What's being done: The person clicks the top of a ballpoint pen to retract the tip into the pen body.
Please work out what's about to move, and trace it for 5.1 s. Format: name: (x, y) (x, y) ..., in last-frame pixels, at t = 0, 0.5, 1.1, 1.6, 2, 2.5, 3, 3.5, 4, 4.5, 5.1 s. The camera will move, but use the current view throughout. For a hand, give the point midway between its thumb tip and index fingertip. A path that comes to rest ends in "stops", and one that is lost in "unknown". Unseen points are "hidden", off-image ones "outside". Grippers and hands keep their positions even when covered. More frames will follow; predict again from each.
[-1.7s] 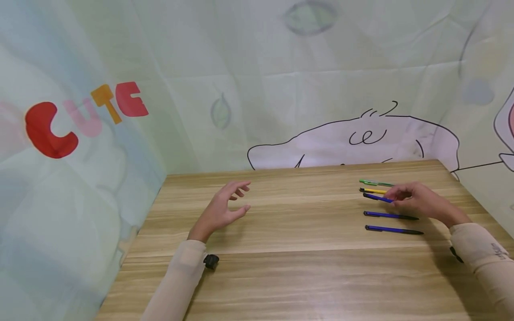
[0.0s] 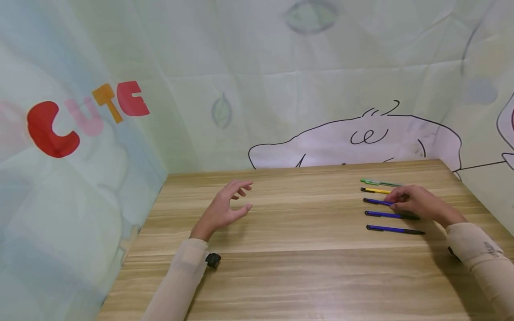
blue ballpoint pen: (392, 216) (392, 216) (392, 216) (392, 216) (392, 216) (391, 216) (391, 214) (390, 208) (387, 204) (385, 200) (378, 195)
right hand: (374, 204) (375, 202) (374, 206) (374, 211) (373, 213) (374, 214) (374, 213) (375, 208) (372, 203) (368, 197) (361, 193)

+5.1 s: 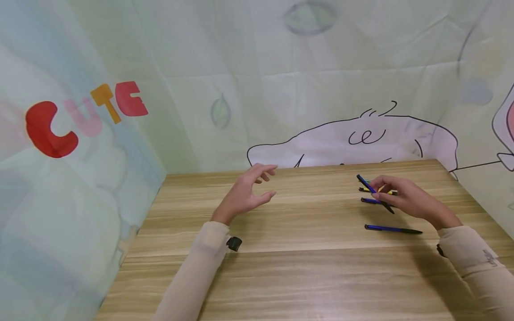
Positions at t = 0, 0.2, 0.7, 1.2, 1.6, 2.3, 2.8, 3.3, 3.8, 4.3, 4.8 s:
blue ballpoint pen: (376, 194) (374, 193) (369, 187) (362, 184) (356, 182) (347, 177) (341, 175) (336, 176) (331, 175) stops
left hand: (267, 180) (270, 179) (278, 177) (284, 176) (288, 174) (296, 172) (303, 171) (310, 169) (316, 167) (319, 166) (321, 166)
right hand: (359, 193) (358, 191) (353, 186) (347, 183) (342, 181) (334, 175) (329, 173) (323, 173) (319, 172) stops

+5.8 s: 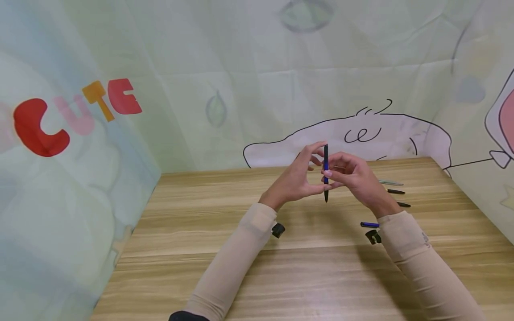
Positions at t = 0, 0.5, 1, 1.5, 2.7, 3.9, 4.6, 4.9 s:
blue ballpoint pen: (326, 173) (327, 175) (332, 179) (342, 183) (360, 192) (372, 197) (377, 199) (379, 201)
left hand: (317, 165) (314, 166) (301, 169) (288, 174) (269, 178) (256, 182) (252, 182) (251, 183)
right hand: (314, 170) (314, 173) (319, 177) (328, 181) (347, 191) (358, 195) (362, 198) (364, 199)

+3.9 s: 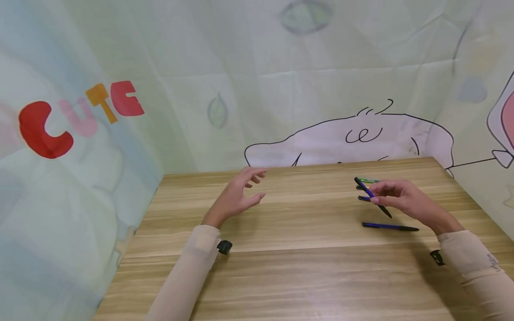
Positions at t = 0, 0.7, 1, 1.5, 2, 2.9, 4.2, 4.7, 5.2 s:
blue ballpoint pen: (373, 197) (378, 200) (380, 201) (384, 205) (387, 208) (385, 213) stops
left hand: (257, 183) (253, 183) (252, 183) (249, 183) stops
right hand: (359, 195) (363, 198) (366, 199) (370, 202) (373, 207) (370, 213) (372, 212) (369, 218) (368, 222)

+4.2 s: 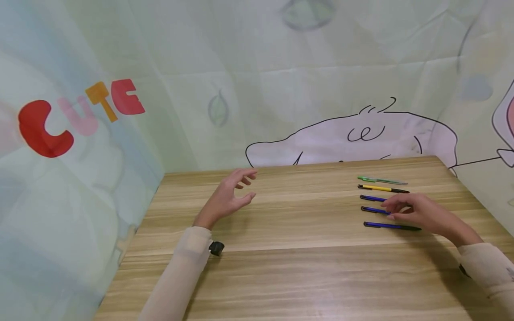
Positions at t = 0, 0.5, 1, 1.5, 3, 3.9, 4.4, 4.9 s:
blue ballpoint pen: (392, 226) (392, 226) (391, 227) (390, 225) (384, 211) (373, 198) (365, 194) (358, 189)
left hand: (248, 182) (248, 183) (248, 184) (248, 184) (256, 180) (268, 174) (276, 172) (283, 171)
right hand: (374, 211) (371, 218) (370, 222) (370, 223) (367, 208) (356, 195) (349, 191) (343, 187)

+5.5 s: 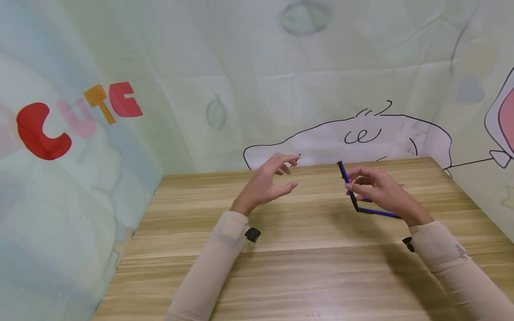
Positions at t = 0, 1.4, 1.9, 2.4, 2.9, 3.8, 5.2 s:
blue ballpoint pen: (349, 186) (331, 182) (327, 181) (324, 179) (324, 180) (324, 180) (350, 202)
left hand: (289, 171) (307, 168) (313, 168) (315, 169) (315, 170) (314, 170) (274, 182)
right hand: (335, 183) (318, 177) (314, 176) (312, 175) (311, 176) (311, 174) (336, 201)

